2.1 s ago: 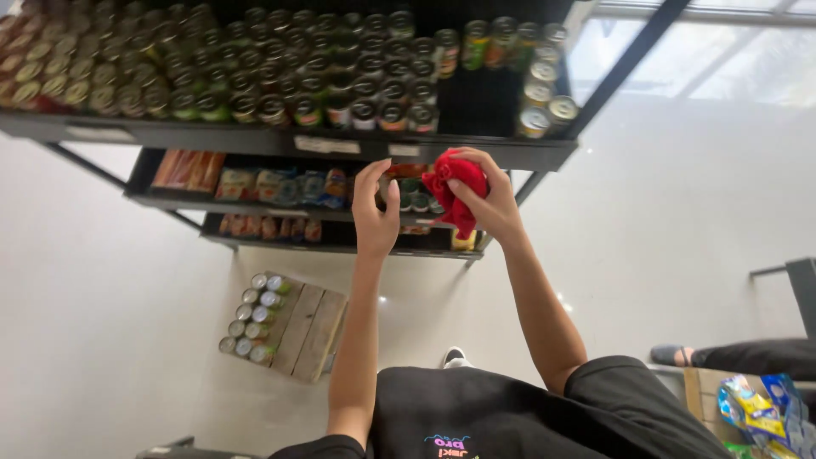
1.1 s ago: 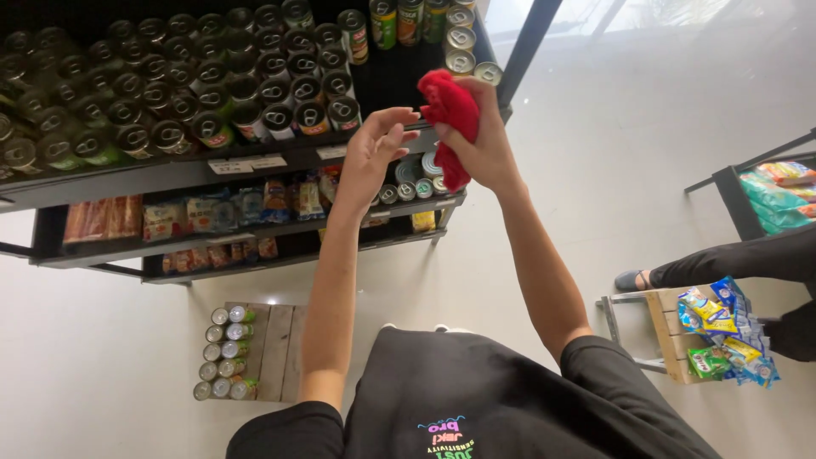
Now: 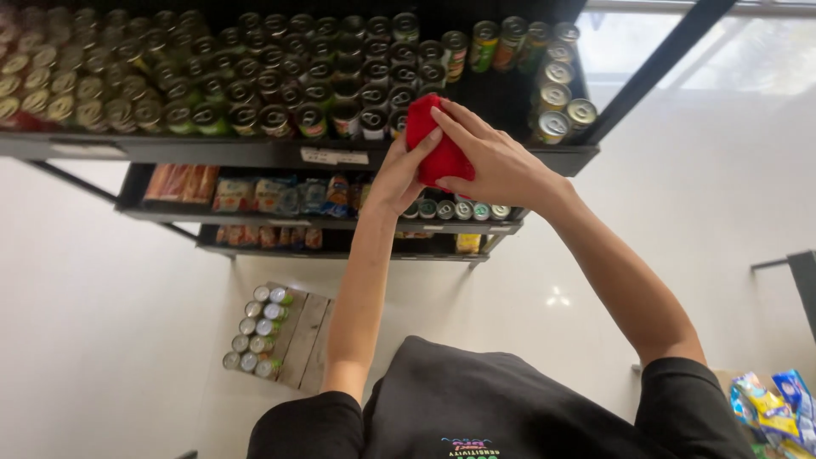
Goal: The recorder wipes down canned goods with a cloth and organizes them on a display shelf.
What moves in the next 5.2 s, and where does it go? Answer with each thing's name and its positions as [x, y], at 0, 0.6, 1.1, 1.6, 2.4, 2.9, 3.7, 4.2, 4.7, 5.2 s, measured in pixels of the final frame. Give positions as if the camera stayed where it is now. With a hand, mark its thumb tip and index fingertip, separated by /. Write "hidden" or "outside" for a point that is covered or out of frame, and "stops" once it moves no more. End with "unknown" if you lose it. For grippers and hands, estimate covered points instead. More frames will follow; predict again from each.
red cloth: [436, 140] [413, 176] [435, 167] [476, 161] [517, 159] [516, 170] [501, 183] [509, 177] [530, 194] [534, 193]
left hand: [436, 131]/[437, 119] [404, 160]/[400, 148] [413, 159]/[416, 145] [454, 163]/[455, 137] [509, 194]/[530, 173] [495, 217]/[517, 178] [484, 173]/[487, 162] [505, 190]/[499, 164] [524, 197]/[521, 174] [528, 196]/[523, 168]
right hand: [444, 188]/[436, 112] [428, 215]/[411, 143] [443, 184]/[454, 121] [496, 167]/[526, 115] [499, 199]/[533, 146] [501, 200]/[568, 144] [501, 199]/[523, 158] [513, 192]/[543, 139] [521, 201]/[532, 163] [530, 201]/[538, 166]

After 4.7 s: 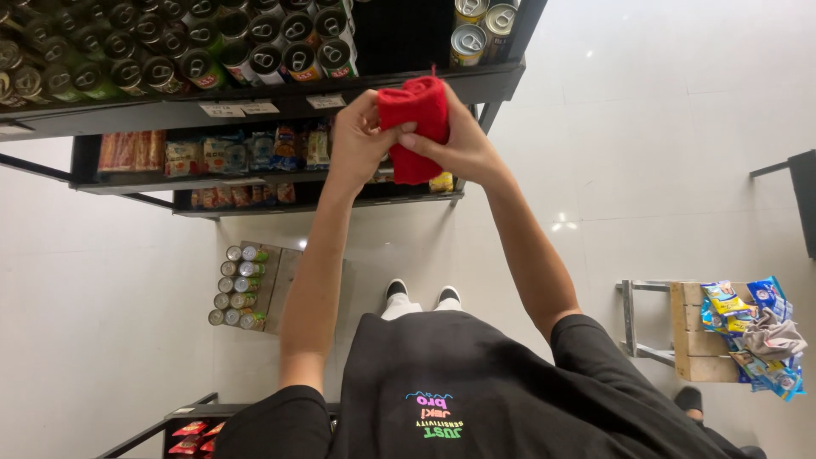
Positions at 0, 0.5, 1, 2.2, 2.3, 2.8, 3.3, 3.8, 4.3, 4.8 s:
red cloth: [416, 128] [422, 125] [426, 131] outside outside outside outside outside outside [151, 150]
green and yellow can: outside outside outside outside outside outside outside outside outside [202, 178]
left hand: [414, 131]/[404, 103] [419, 129]/[409, 96] [421, 131]/[414, 102] outside outside outside outside outside outside [179, 164]/[189, 146]
right hand: [401, 139]/[410, 88] [414, 137]/[418, 91] [414, 138]/[415, 96] outside outside outside outside outside outside [137, 162]/[124, 124]

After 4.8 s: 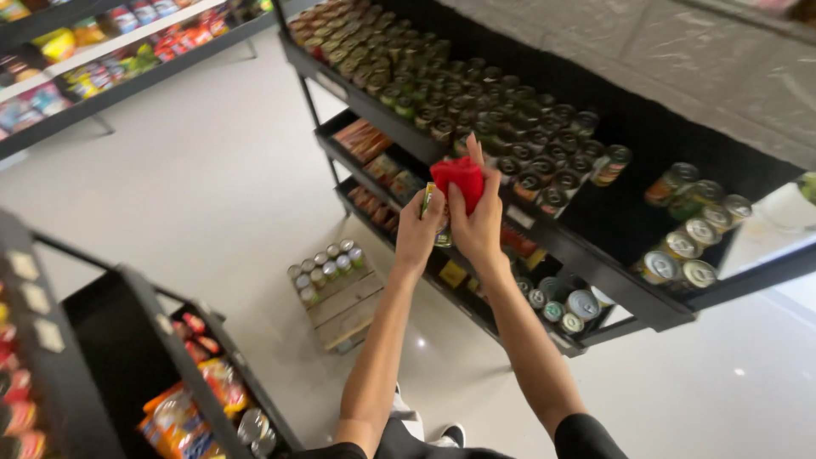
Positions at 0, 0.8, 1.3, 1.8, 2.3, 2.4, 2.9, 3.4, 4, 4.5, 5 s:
red cloth: [459, 182] [334, 246] [303, 256] [300, 272] [296, 246] [285, 254] [286, 267] [295, 240] [286, 256] [320, 240] [323, 300]
green and yellow can: [436, 214] [323, 250] [309, 271] [311, 274] [286, 257] [291, 246] [278, 252] [285, 258] [296, 266] [314, 278] [320, 279]
left hand: [437, 196]/[445, 191] [340, 264]/[323, 222] [313, 286]/[304, 249] [314, 280]/[302, 251] [248, 231]/[281, 232] [249, 231]/[293, 235] [223, 228]/[247, 254] [254, 236]/[251, 244] [254, 244]/[280, 245] [290, 248]/[294, 247] [307, 268]/[290, 253]
right hand: [445, 179]/[467, 160] [330, 248]/[319, 227] [295, 252]/[288, 238] [288, 276]/[287, 259] [290, 234]/[294, 217] [282, 249]/[286, 229] [284, 263]/[278, 250] [282, 225]/[288, 221] [273, 237]/[285, 234] [314, 219]/[322, 210] [306, 290]/[311, 263]

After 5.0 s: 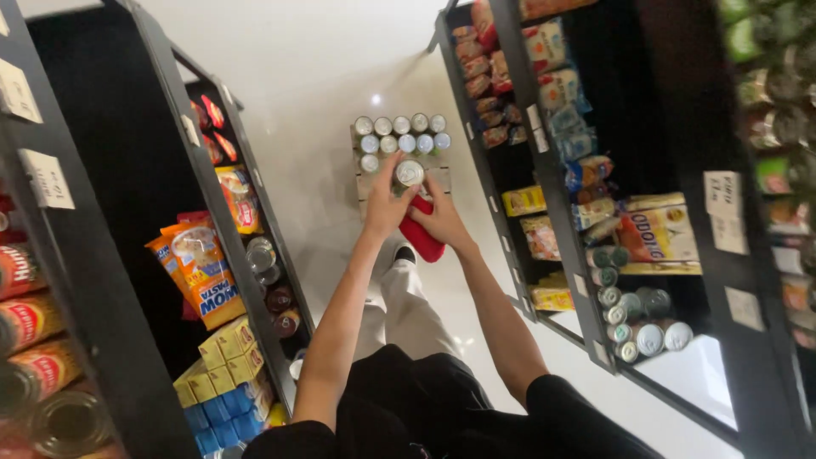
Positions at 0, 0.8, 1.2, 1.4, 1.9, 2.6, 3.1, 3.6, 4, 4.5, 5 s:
red cloth: [421, 232] [390, 219] [396, 212] [416, 210] [517, 277] outside outside outside outside outside outside
green and yellow can: [408, 177] [386, 192] [385, 190] [399, 201] stops
left hand: [418, 186]/[400, 150] [391, 190]/[381, 175] [391, 181]/[380, 171] [403, 196]/[395, 185] [512, 281]/[508, 265] outside outside outside outside outside outside
right hand: [404, 211]/[417, 169] [381, 202]/[395, 179] [391, 198]/[404, 176] [419, 189]/[428, 184] [531, 293]/[561, 280] outside outside outside outside outside outside

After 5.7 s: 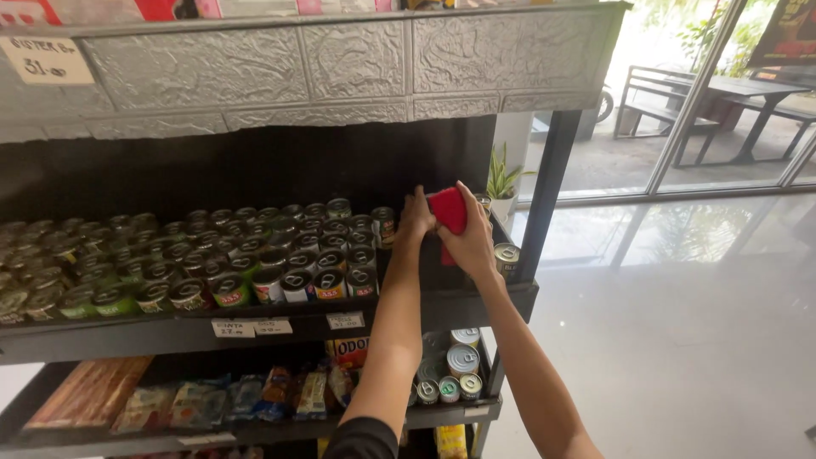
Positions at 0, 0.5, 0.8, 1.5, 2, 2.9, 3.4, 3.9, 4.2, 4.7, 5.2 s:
red cloth: [447, 213] [455, 216] [409, 229] [206, 380] [102, 454] outside outside [305, 447] [378, 368] [427, 332] [392, 253]
green and orange can: [430, 223] [426, 218] [390, 250] [239, 385] outside outside outside [190, 445] [330, 423] [337, 362] [343, 214]
left hand: [429, 222]/[419, 189] [435, 218]/[415, 203] [383, 195]/[375, 209] [142, 401]/[233, 379] outside outside outside [241, 389]/[267, 352] [305, 388]/[340, 349] [350, 342]/[331, 317] [376, 232]/[352, 202]
right hand: [439, 228]/[457, 181] [440, 223]/[465, 180] [398, 231]/[417, 190] [189, 379]/[203, 315] [82, 441]/[87, 424] outside outside [296, 457]/[298, 380] [363, 380]/[359, 341] [422, 319]/[413, 304] [374, 259]/[377, 221]

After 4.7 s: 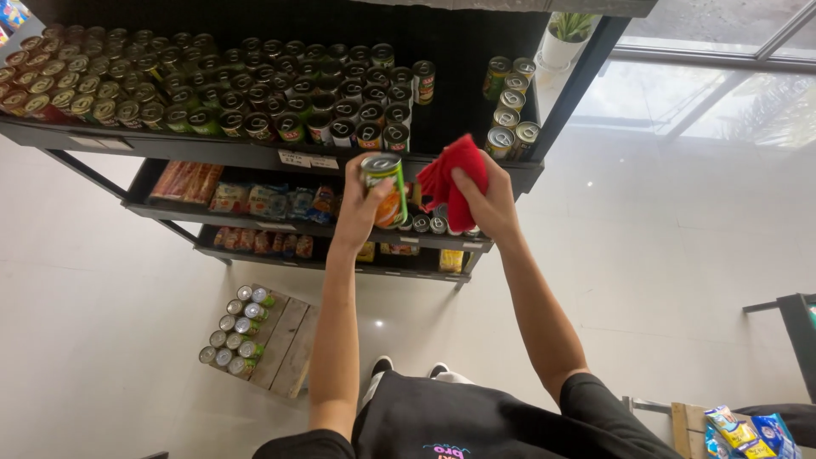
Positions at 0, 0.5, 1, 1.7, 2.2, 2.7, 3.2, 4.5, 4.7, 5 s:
red cloth: [454, 182] [439, 106] [446, 52] [445, 37] [420, 41] [348, 108] [186, 321] [274, 365] [278, 366] [285, 366]
green and orange can: [385, 191] [411, 77] [421, 20] [425, 15] hidden hidden hidden hidden hidden hidden
green can with silver lid: [240, 366] [240, 366] [240, 366] [240, 366] [240, 366] [240, 366] [240, 366] [240, 366] [252, 403] [250, 401]
left hand: [393, 178]/[380, 156] [428, 82]/[410, 45] [425, 22]/outside [410, 24]/outside [397, 49]/[403, 9] [307, 129]/[284, 84] [186, 343]/[151, 337] [267, 401]/[240, 407] [260, 402]/[233, 407] [260, 402]/[230, 405]
right hand: [451, 172]/[447, 158] [423, 109]/[431, 70] [432, 50]/[438, 27] [432, 33]/[440, 16] [414, 52]/[423, 24] [327, 126]/[311, 93] [189, 317]/[153, 309] [264, 362]/[260, 353] [268, 360]/[264, 352] [276, 364]/[273, 353]

